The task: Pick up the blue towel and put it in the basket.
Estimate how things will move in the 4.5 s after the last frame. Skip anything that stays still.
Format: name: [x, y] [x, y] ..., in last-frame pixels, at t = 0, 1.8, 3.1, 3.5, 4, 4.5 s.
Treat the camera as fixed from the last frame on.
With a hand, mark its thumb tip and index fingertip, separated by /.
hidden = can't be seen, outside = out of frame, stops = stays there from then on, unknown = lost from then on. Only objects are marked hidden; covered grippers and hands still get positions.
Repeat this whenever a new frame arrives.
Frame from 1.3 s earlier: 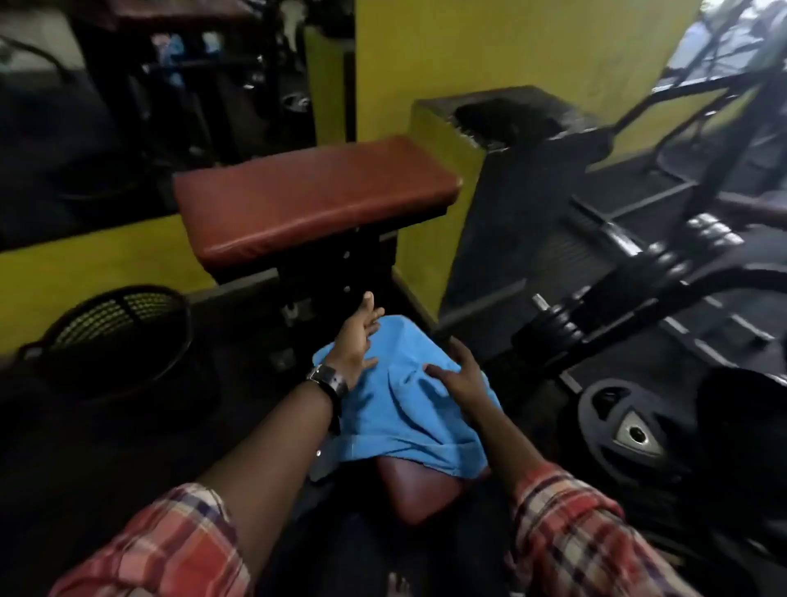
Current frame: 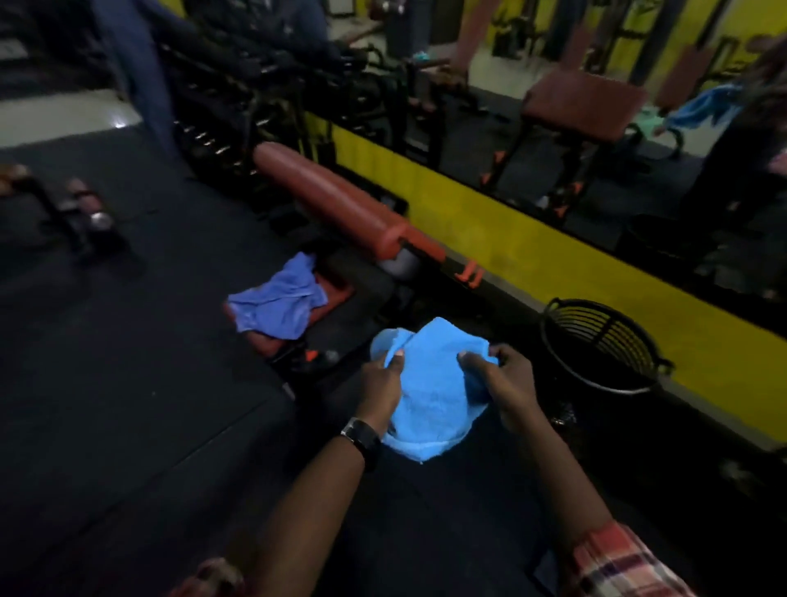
light blue towel: [434, 386] [231, 331] [538, 293] [616, 292] [584, 314] [584, 314]
purple-blue towel: [280, 302] [270, 268] [605, 284] [661, 272] [694, 254] [630, 270]
left hand: [402, 356]/[412, 361] [201, 270]/[206, 278] [546, 228]/[551, 227] [625, 237]/[628, 235] [660, 247]/[667, 245] [657, 258]/[662, 260]
right hand: [458, 359]/[478, 368] [272, 299]/[279, 298] [622, 322]/[643, 318] [680, 309]/[699, 299] [699, 274]/[708, 268] [673, 282]/[674, 287]

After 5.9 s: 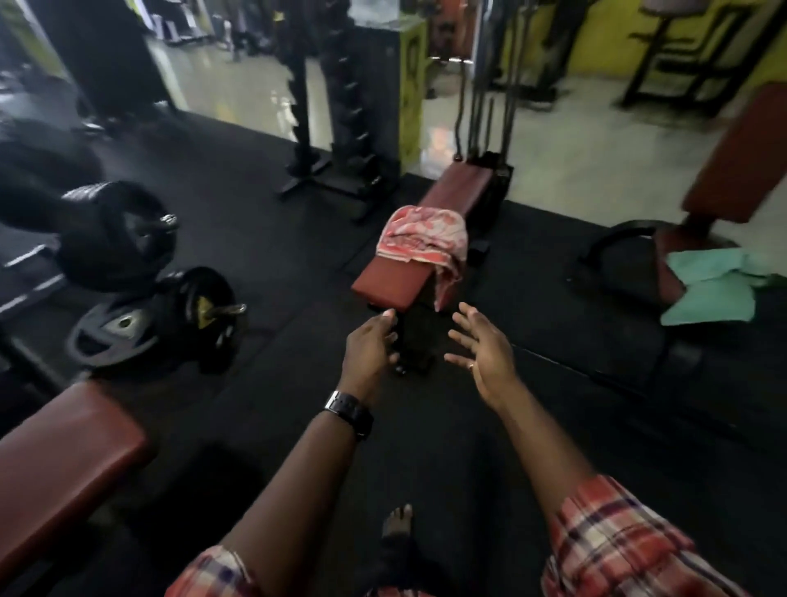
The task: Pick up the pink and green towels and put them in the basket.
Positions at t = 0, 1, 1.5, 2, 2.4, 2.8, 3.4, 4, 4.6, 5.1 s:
pink patterned towel: [425, 243] [425, 243] [424, 239] [426, 238] [439, 230] [534, 234] [609, 221] [635, 220] [643, 229] [623, 223]
green towel: [713, 286] [713, 286] [713, 286] [713, 286] [713, 286] [713, 286] [713, 286] [717, 284] [706, 297] [676, 253]
left hand: [394, 315]/[405, 319] [470, 180]/[475, 184] [451, 208]/[454, 221] [458, 202]/[456, 209] [485, 205]/[484, 208] [563, 174]/[545, 175] [637, 171]/[627, 180] [666, 180]/[662, 184] [668, 190]/[667, 196] unknown
right hand: [471, 313]/[459, 305] [538, 185]/[532, 189] [510, 191]/[506, 196] [511, 181]/[506, 187] [545, 189]/[537, 195] [611, 174]/[605, 178] [685, 186]/[678, 190] [725, 227]/[727, 237] [718, 240]/[715, 244] unknown

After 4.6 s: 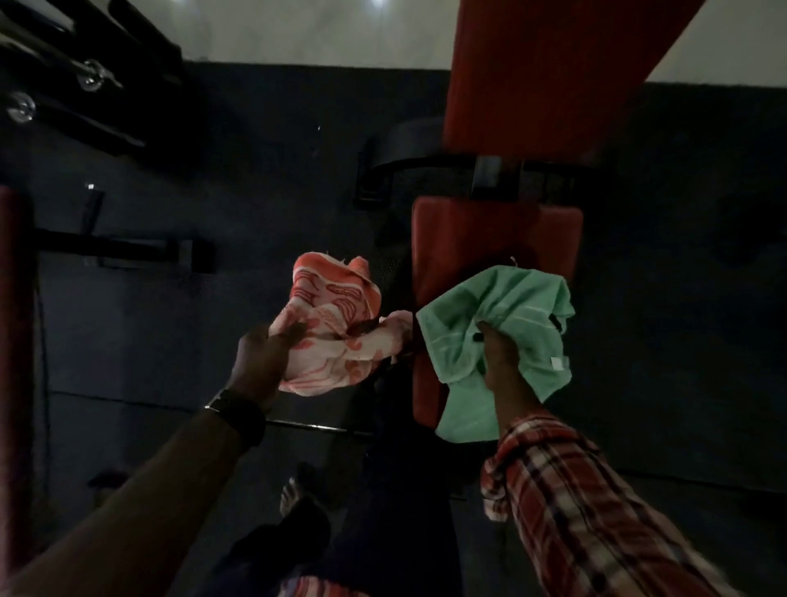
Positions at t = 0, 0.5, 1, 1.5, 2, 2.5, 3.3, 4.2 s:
pink patterned towel: [334, 326] [213, 491] outside outside outside outside outside outside
green towel: [498, 345] [401, 376] [227, 432] outside outside outside outside outside

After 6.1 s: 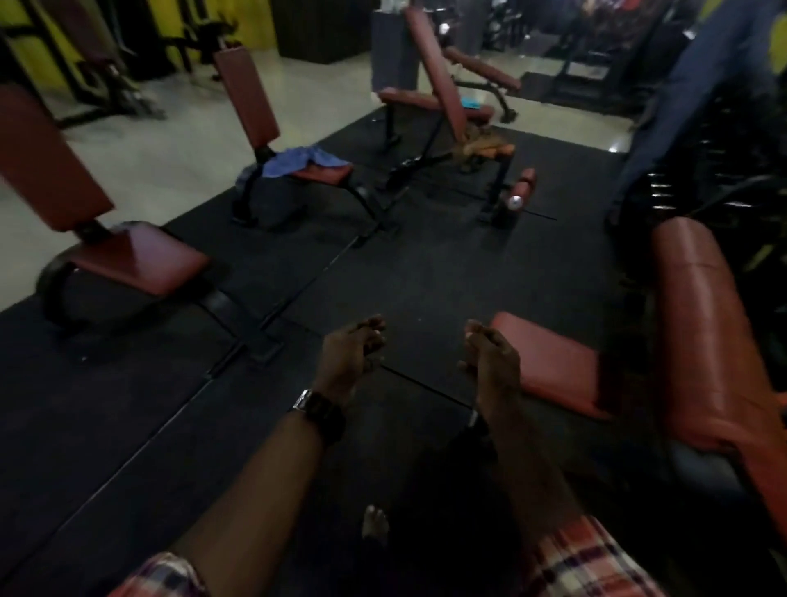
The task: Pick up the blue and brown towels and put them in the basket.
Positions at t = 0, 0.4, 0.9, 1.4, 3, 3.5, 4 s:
left hand: [374, 336]/[384, 322] [302, 225]/[311, 215] [290, 147]/[296, 142] [317, 103]/[322, 102] [324, 112]/[323, 114] [310, 139]/[307, 145] [316, 145]/[314, 149]
right hand: [469, 335]/[470, 323] [379, 228]/[378, 220] [355, 152]/[357, 150] [373, 117]/[375, 115] [350, 108]/[349, 108] [328, 133]/[326, 133] [332, 132]/[331, 133]

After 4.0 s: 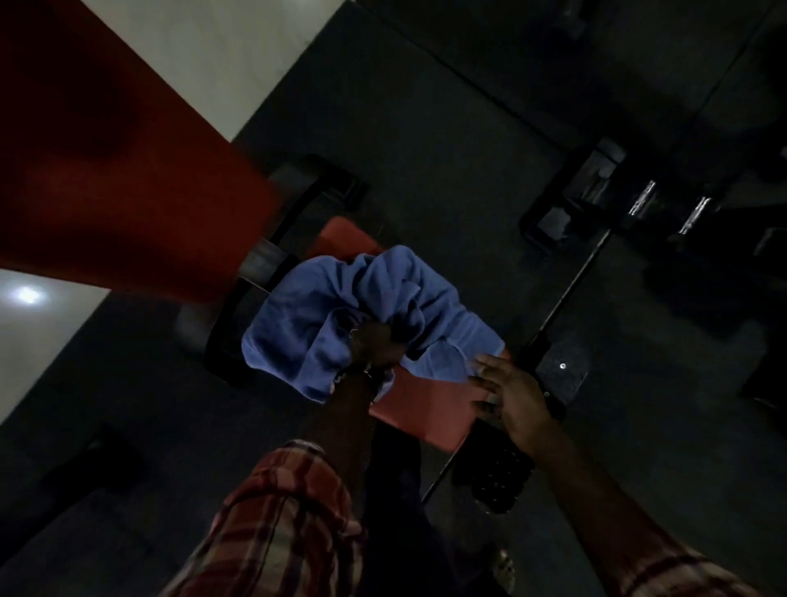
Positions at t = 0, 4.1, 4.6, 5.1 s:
purple-blue towel: [369, 318] hidden outside outside

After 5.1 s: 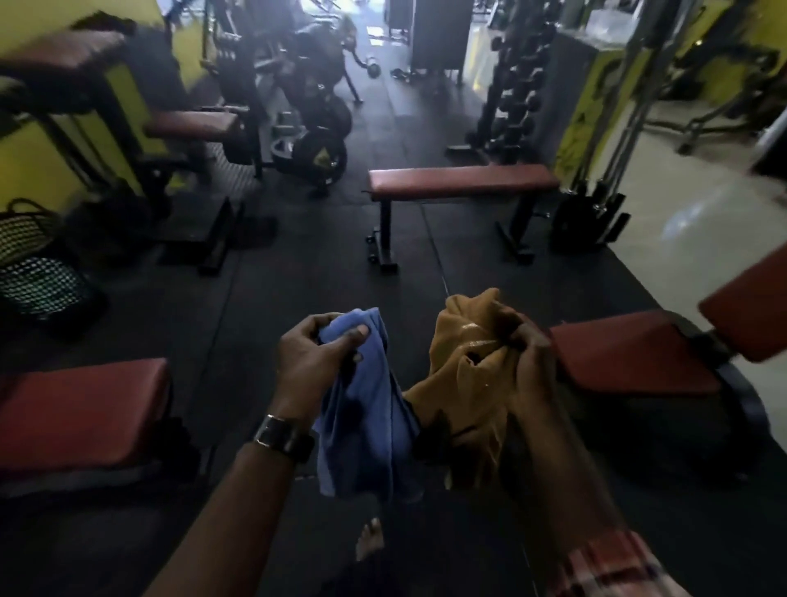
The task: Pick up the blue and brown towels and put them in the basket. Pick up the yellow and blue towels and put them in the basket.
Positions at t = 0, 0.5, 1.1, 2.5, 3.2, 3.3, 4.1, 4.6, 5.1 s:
purple-blue towel: [366, 406] [322, 282] [270, 222] outside outside outside outside outside hidden
brown towel: hidden [401, 275] [315, 221] [47, 181] [13, 235] [21, 248] stops
left hand: [364, 329]/[350, 323] [309, 199]/[302, 185] [253, 128]/[246, 125] outside outside outside outside [4, 68]/[4, 65] [142, 51]/[142, 45]

